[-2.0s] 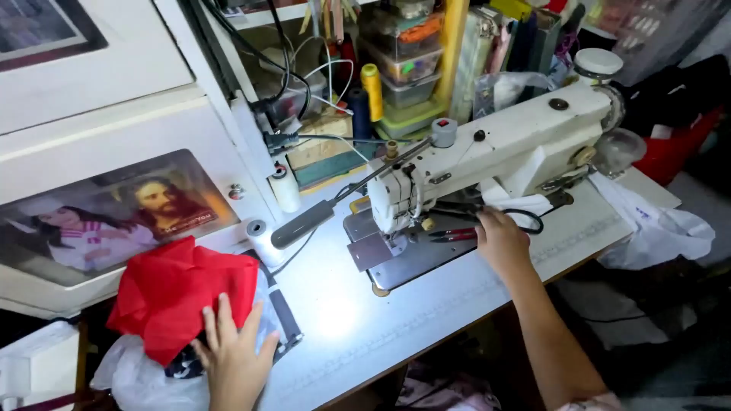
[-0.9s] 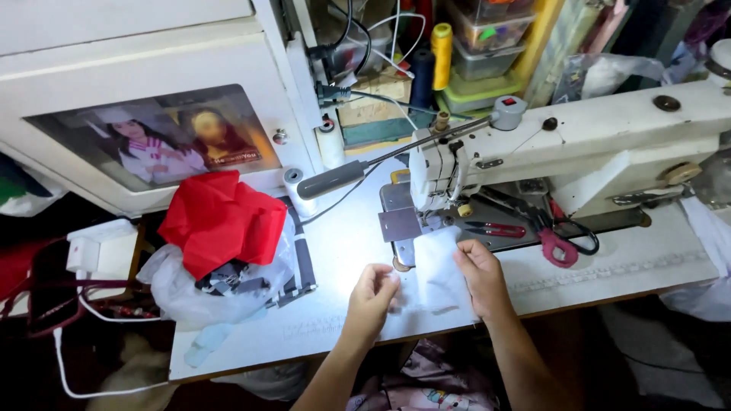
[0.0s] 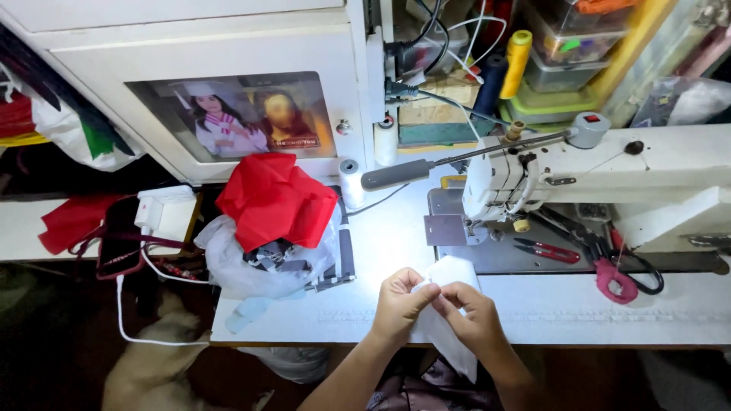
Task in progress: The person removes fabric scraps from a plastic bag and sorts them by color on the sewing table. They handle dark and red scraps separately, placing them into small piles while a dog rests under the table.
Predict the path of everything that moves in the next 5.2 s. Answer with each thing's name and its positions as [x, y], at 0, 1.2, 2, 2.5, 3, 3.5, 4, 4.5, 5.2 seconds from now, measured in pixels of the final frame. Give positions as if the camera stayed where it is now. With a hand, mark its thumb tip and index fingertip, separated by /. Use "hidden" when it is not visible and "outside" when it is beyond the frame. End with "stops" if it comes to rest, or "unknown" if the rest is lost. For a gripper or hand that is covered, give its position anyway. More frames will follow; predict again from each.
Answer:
white fabric square: [450, 306] [392, 293] [415, 295] [395, 294] [402, 297] [421, 311] [433, 304] [407, 276] [404, 269]
white fabric square: hidden [479, 289] [604, 244] [604, 244] [605, 233] [596, 246] stops
left hand: [438, 286]/[419, 293] [351, 276]/[344, 270] [427, 284]/[416, 265] [359, 269]/[356, 257] [353, 278]/[354, 269] [397, 288]/[386, 261] [419, 321]/[411, 316] [406, 277]/[405, 245] [422, 254]/[405, 230]
right hand: [434, 299]/[435, 303] [490, 284]/[489, 278] [429, 300]/[432, 300] [418, 300]/[420, 290] [607, 241]/[634, 221] [452, 301]/[454, 273] [455, 278]/[457, 281] [411, 281]/[420, 251] [417, 283]/[424, 254]

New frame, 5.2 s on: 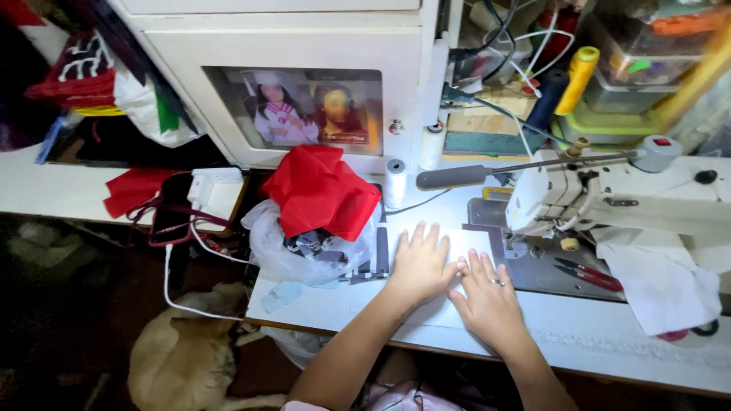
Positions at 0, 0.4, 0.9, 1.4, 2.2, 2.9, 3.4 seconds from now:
left hand: [462, 263]/[445, 238] [322, 210]/[316, 200] [324, 171]/[311, 163] [287, 166]/[284, 150] [352, 264]/[351, 240] [292, 259]/[293, 247] [311, 254]/[313, 242]

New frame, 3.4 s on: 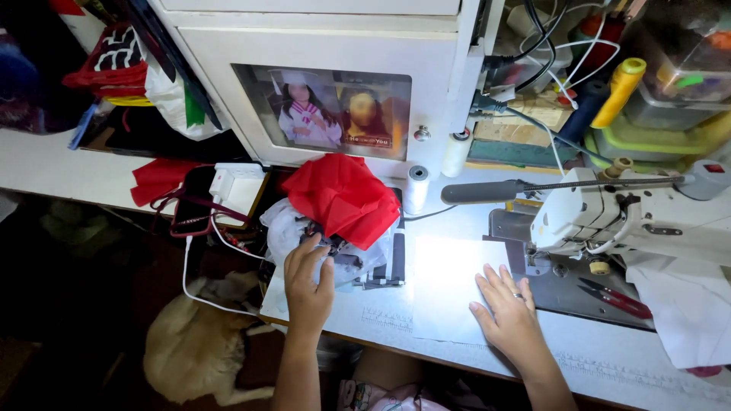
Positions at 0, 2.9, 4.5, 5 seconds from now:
left hand: [329, 260]/[331, 248] [208, 194]/[164, 178] [175, 177]/[177, 162] [126, 186]/[123, 163]

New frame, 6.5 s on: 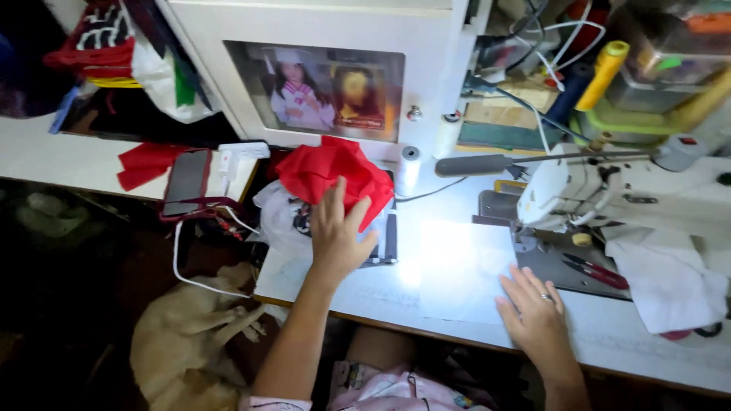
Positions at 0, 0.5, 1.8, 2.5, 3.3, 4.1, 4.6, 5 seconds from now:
large red cloth: [335, 177] [336, 159] [359, 137] [336, 149] stops
translucent plastic bag: [303, 223] [303, 223] [303, 223] [323, 228] [322, 216] [331, 218] [328, 216] [331, 206]
bunch of dark and red fabric scraps: hidden hidden [326, 209] [326, 209] [333, 196] [335, 188] [345, 172] [434, 223]
left hand: [372, 230]/[364, 197] [339, 161]/[333, 152] [314, 129]/[302, 117] [300, 197]/[304, 193] [304, 225]/[308, 178] [325, 231]/[311, 191] [328, 229]/[327, 189] [358, 239]/[363, 215]
right hand: [500, 303]/[500, 280] [501, 314]/[500, 293] [350, 234]/[341, 223] [344, 189]/[341, 174] [335, 195]/[325, 185] [350, 182]/[335, 160] [355, 171]/[350, 145] [446, 224]/[447, 212]

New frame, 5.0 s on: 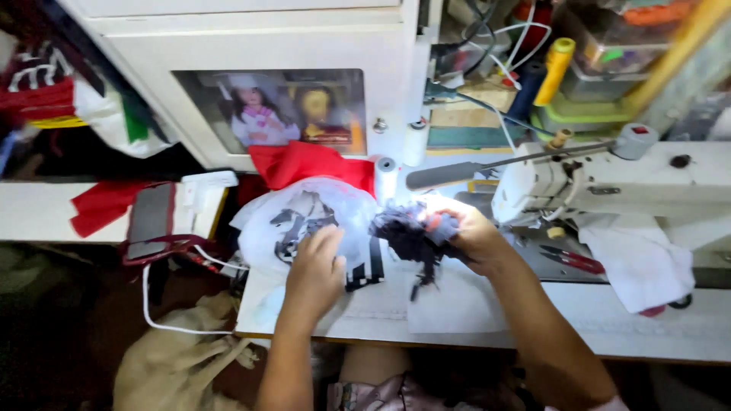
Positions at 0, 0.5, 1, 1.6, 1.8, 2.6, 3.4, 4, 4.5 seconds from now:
translucent plastic bag: [304, 226] [304, 226] [304, 226] [304, 226] [309, 232] [335, 240] [344, 239] [344, 234] [350, 231]
bunch of dark and red fabric scraps: [413, 234] [457, 281] [459, 285] [452, 287] [455, 292] stops
bunch of grey and white fabric scraps: [302, 223] [302, 223] [302, 223] [302, 223] [302, 223] [333, 240] [348, 241] [359, 241] [373, 243]
left hand: [339, 259]/[341, 233] [444, 293]/[442, 263] [428, 298]/[433, 274] [343, 266]/[345, 252] [277, 232]/[247, 218] [307, 237]/[285, 228] [308, 234]/[300, 218] [317, 228]/[309, 220] [331, 265]/[315, 242]
right hand: [425, 234]/[424, 221] [487, 296]/[454, 269] [479, 266]/[472, 264] [459, 271]/[447, 260] [386, 257]/[372, 251] [352, 233]/[338, 219] [360, 231]/[345, 219] [367, 228]/[351, 217] [357, 268]/[343, 256]

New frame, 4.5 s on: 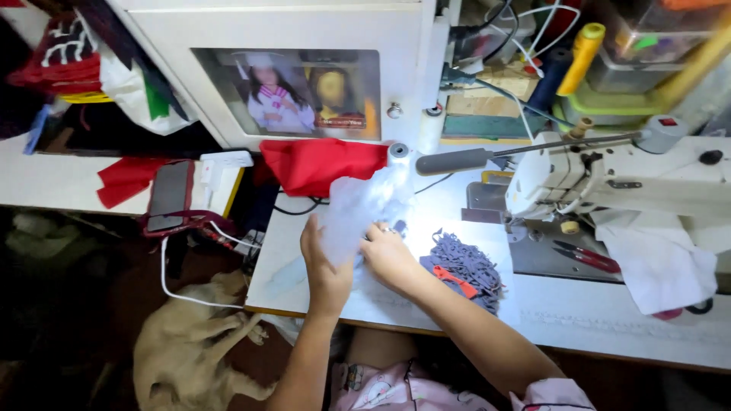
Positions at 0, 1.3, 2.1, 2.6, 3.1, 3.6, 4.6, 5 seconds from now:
translucent plastic bag: [363, 215] [375, 234] [371, 240] [386, 234] [431, 226] [306, 267] [261, 319] hidden
bunch of grey and white fabric scraps: [386, 228] [457, 258] [463, 262] [467, 261] stops
left hand: [343, 247]/[328, 223] [347, 266]/[329, 220] [348, 270]/[322, 220] [364, 255]/[343, 220] [381, 257]/[376, 212] [314, 282]/[278, 252] [280, 333]/[269, 314] [284, 328]/[268, 311]
right hand: [369, 253]/[356, 240] [473, 268]/[453, 247] [459, 235]/[452, 235] [437, 236]/[434, 218] [473, 225]/[488, 184] [353, 283]/[339, 259] [319, 341]/[313, 334] [313, 343]/[314, 348]

